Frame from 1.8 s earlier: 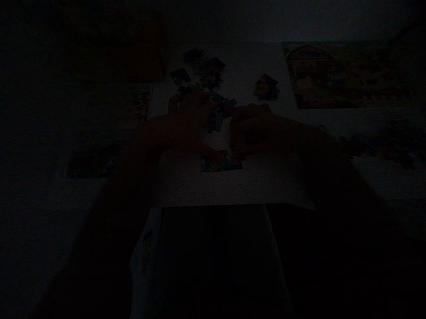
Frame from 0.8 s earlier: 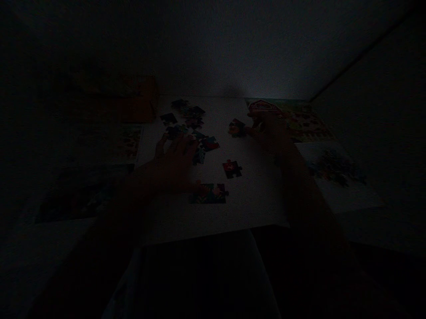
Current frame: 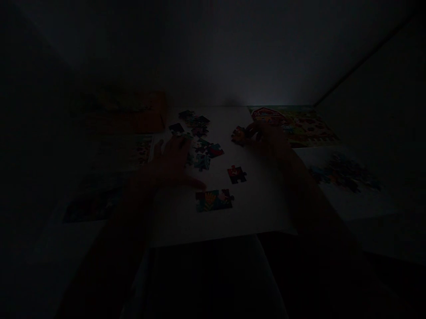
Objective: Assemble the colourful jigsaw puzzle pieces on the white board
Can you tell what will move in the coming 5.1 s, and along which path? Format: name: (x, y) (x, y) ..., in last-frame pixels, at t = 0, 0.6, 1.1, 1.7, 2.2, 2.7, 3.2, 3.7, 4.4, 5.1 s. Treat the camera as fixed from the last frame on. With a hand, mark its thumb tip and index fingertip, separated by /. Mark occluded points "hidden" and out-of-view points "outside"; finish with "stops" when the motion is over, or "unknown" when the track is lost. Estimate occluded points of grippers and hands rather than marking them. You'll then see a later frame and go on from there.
dark blue and white jigsaw edge piece: (202, 147) (202, 147) (202, 147) (219, 152) (238, 197) (234, 203) (219, 207) stops
left hand: (204, 186)/(193, 139) (185, 148)/(180, 134) (202, 153)/(195, 143) (220, 149)/(214, 130) (229, 240)/(228, 205) (230, 237)/(231, 206) (225, 234)/(228, 207) (184, 217)/(180, 191) (195, 216)/(185, 193) (195, 214)/(183, 192)
right hand: (239, 141)/(246, 133) (231, 145)/(231, 132) (223, 153)/(222, 145) (218, 161)/(216, 147) (241, 192)/(254, 193) (236, 194)/(243, 197) (252, 202)/(248, 198) (208, 163)/(208, 159) (173, 135)/(185, 127) (189, 148)/(196, 136)

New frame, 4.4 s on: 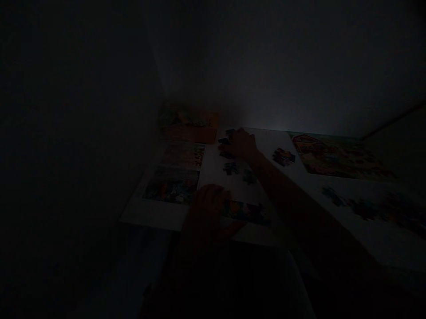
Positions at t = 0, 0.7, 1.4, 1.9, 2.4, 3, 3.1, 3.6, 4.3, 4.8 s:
left hand: (238, 218)/(231, 195) (238, 216)/(229, 193) (232, 214)/(228, 189) (232, 215)/(227, 188) (229, 215)/(226, 187) (228, 214)/(227, 189) (229, 214)/(227, 190) (230, 214)/(230, 191) (230, 214)/(228, 191) (234, 216)/(229, 191)
right hand: (219, 146)/(229, 141) (232, 158)/(238, 149) (254, 151)/(254, 146) (237, 147)/(234, 138) unknown

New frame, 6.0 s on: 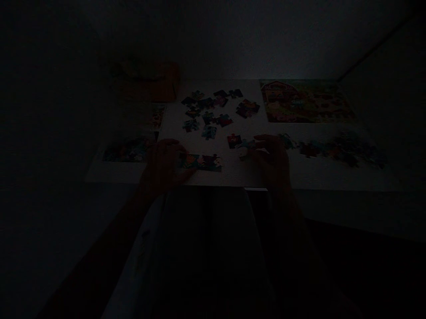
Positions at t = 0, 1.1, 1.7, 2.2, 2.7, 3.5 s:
teal and white jigsaw edge piece: (248, 144) (227, 163) stops
left hand: (192, 167)/(184, 151) (194, 167)/(186, 153) (191, 161)/(185, 155) (186, 157)/(185, 148) (186, 160)/(185, 147) (188, 131)/(190, 123)
right hand: (245, 150)/(253, 143) (231, 158)/(234, 157) (225, 166)/(223, 162) (229, 157)/(227, 147) (239, 113)/(240, 108) (228, 122)/(230, 114)

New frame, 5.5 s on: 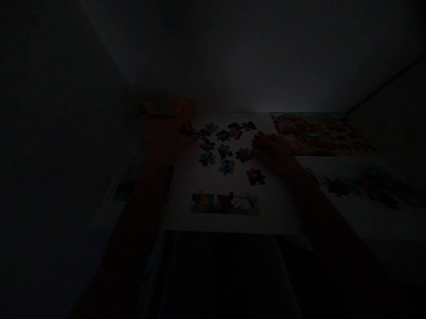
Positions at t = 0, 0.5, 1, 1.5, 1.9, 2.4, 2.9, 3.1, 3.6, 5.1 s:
green and orange jigsaw corner piece: (211, 128) (211, 128) (211, 128) (212, 123) (266, 184) (257, 197) (261, 198) (261, 197) (264, 198) (263, 200)
right hand: (252, 151)/(253, 150) (254, 151)/(256, 149) (216, 131)/(223, 125) (211, 125)/(216, 120) (269, 183)/(268, 177) (262, 195)/(258, 191) (259, 196)/(260, 191) (259, 195)/(260, 190) (259, 195)/(259, 189) (256, 195)/(257, 185)

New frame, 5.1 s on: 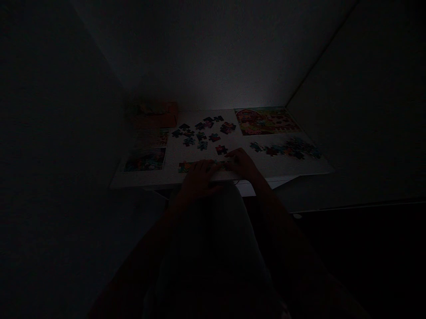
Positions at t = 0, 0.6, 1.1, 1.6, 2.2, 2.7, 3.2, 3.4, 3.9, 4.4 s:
orange and purple jigsaw piece: (228, 128) (228, 128) (225, 132) (222, 136) (223, 140) stops
right hand: (224, 164)/(225, 157) (228, 148)/(230, 144) unknown

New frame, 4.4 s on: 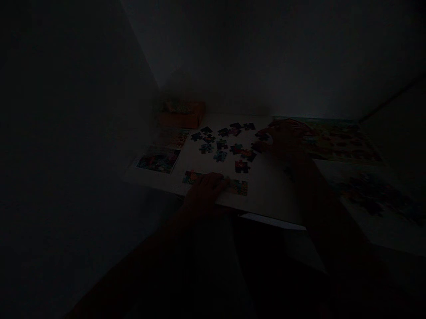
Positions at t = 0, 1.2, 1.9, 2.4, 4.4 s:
teal and red jigsaw piece: (236, 149) (236, 149) (236, 141) stops
red and dark jigsaw piece: (242, 167) (241, 160) (244, 147) stops
orange and purple jigsaw piece: (248, 155) (247, 152) (248, 142) stops
left hand: (231, 210)/(229, 181) (231, 209)/(231, 183) (230, 209)/(230, 182) (228, 207)/(229, 182) (207, 128)/(203, 126)
right hand: (257, 141)/(259, 134) (242, 163)/(239, 144) (250, 139)/(250, 137) (264, 134)/(261, 132) (260, 133)/(254, 133)

